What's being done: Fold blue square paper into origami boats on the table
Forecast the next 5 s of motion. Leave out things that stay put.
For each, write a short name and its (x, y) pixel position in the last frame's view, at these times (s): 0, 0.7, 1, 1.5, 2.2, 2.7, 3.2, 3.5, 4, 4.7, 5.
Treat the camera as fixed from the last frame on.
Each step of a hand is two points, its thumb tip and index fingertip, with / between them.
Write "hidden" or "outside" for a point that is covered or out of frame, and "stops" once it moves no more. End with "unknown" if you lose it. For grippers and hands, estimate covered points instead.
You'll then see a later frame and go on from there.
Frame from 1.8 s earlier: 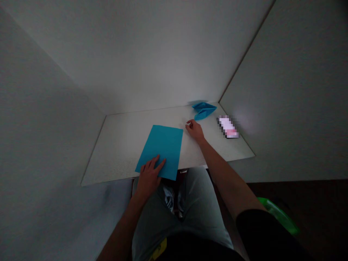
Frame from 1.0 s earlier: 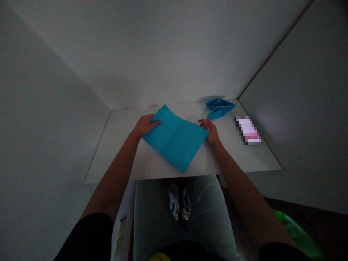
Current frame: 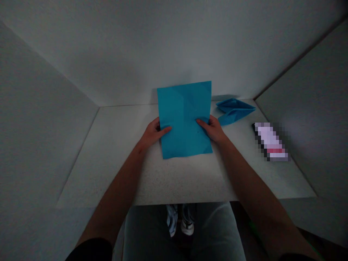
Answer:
blue origami paper: (185, 120) (181, 131) (179, 132) (177, 129) (178, 131) (180, 131) (176, 124) (187, 115) (180, 126) (181, 131) (180, 131)
left hand: (171, 128)/(168, 119) (158, 118)/(161, 120) (166, 122)/(162, 114) (163, 121)/(155, 111) (167, 127)/(167, 117) (167, 123)/(165, 124) (157, 113)/(155, 116) (164, 123)/(165, 123) (162, 133)/(168, 132) (174, 134)/(172, 127) (178, 137)/(176, 129)
right hand: (196, 120)/(194, 116) (201, 114)/(195, 117) (193, 123)/(194, 110) (190, 123)/(192, 119) (188, 128)/(187, 118) (192, 122)/(193, 112) (192, 121)/(192, 120) (198, 119)/(198, 115) (196, 129)/(193, 129) (187, 132)/(185, 123) (184, 137)/(183, 131)

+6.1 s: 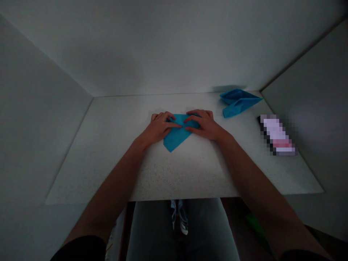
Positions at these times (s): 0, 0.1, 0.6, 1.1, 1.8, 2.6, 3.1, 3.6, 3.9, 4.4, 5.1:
blue origami paper: (180, 130) (178, 129) (181, 128) (182, 125) (181, 125) (182, 124) (184, 118) (186, 114) (185, 120) (182, 121) (178, 122)
left hand: (171, 126)/(180, 127) (169, 125)/(179, 126) (177, 143)/(180, 126) (174, 138)/(180, 127) (171, 123)/(173, 120) (173, 126)/(165, 115) (170, 122)/(165, 116) (165, 115)/(166, 112) (165, 128)/(170, 125) (163, 124)/(167, 122) (161, 118)/(160, 110)
right hand: (186, 129)/(184, 123) (185, 131)/(184, 123) (188, 137)/(185, 124) (190, 134)/(187, 126) (192, 123)/(190, 120) (191, 122)/(198, 117) (197, 112)/(203, 110) (202, 109)/(202, 105) (200, 119)/(195, 118) (193, 122)/(192, 122) (196, 132)/(193, 122)

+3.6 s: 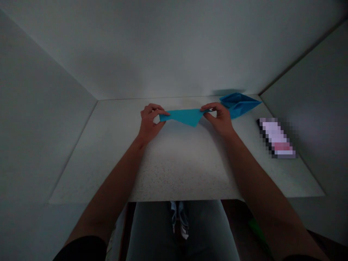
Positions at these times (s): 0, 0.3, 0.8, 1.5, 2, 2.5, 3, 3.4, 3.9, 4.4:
blue origami paper: (186, 117) (185, 123) (182, 123) (179, 124) (178, 124) (178, 124) (182, 127) (183, 127) (184, 132) (184, 133)
left hand: (166, 117)/(167, 115) (166, 130)/(170, 128) (164, 126)/(168, 124) (162, 120)/(161, 113) (162, 119)/(160, 113) (162, 119)/(160, 113) (168, 128)/(163, 115) (168, 129)/(165, 121) (170, 129)/(168, 126) (173, 132)/(172, 126)
right hand: (202, 112)/(202, 108) (200, 122)/(196, 121) (194, 124)/(192, 124) (196, 134)/(194, 125) (198, 128)/(193, 124) (196, 125)/(195, 126) (197, 126)/(196, 115) (198, 126)/(196, 115) (200, 128)/(199, 124) (197, 130)/(197, 125)

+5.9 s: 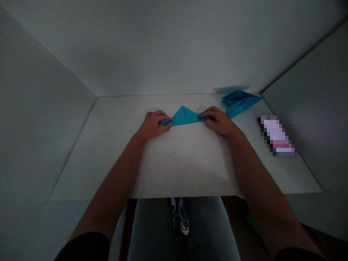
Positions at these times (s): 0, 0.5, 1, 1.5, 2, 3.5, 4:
blue origami paper: (184, 117) (184, 117) (184, 117) (186, 117) (185, 116) (183, 127) (183, 127)
left hand: (169, 125)/(172, 121) (170, 126)/(170, 121) (173, 126)/(173, 121) (172, 124)/(173, 121) (171, 122)/(173, 120) (177, 131)/(176, 127) (173, 124)/(175, 121)
right hand: (203, 121)/(198, 118) (201, 121)/(202, 119) (197, 126)/(197, 120) (197, 124)/(197, 114) (201, 121)/(198, 113) (194, 128)/(194, 126) (192, 122)/(195, 121)

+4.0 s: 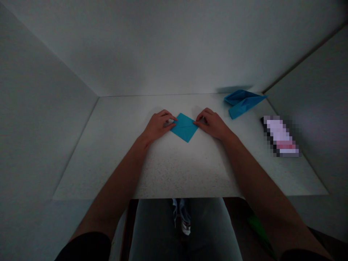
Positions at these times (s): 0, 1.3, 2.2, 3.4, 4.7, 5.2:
blue origami paper: (184, 127) (185, 116) (186, 122) (184, 125) (184, 122) (185, 119)
left hand: (174, 124)/(177, 121) (180, 124)/(174, 108) (188, 135)/(183, 125) (186, 133)/(185, 116) (180, 121)/(178, 117) (177, 114)/(174, 117)
right hand: (193, 122)/(196, 121) (193, 120)/(191, 108) (184, 126)/(185, 108) (186, 128)/(182, 113) (189, 121)/(190, 115) (193, 116)/(195, 117)

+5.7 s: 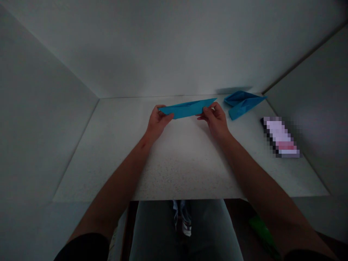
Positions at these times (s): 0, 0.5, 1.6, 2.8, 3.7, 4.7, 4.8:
blue origami paper: (186, 109) (186, 119) (181, 114) (251, 117) (246, 119) (180, 135) (185, 136)
left hand: (174, 115)/(168, 109) (181, 119)/(177, 123) (162, 104)/(166, 110) (159, 103)/(165, 109) (161, 104)/(167, 111) (179, 123)/(180, 116) (178, 121)/(180, 116)
right hand: (204, 108)/(207, 110) (190, 120)/(195, 124) (200, 111)/(196, 109) (241, 129)/(241, 125) (264, 114)/(263, 114) (182, 121)/(184, 109) (182, 119)/(187, 110)

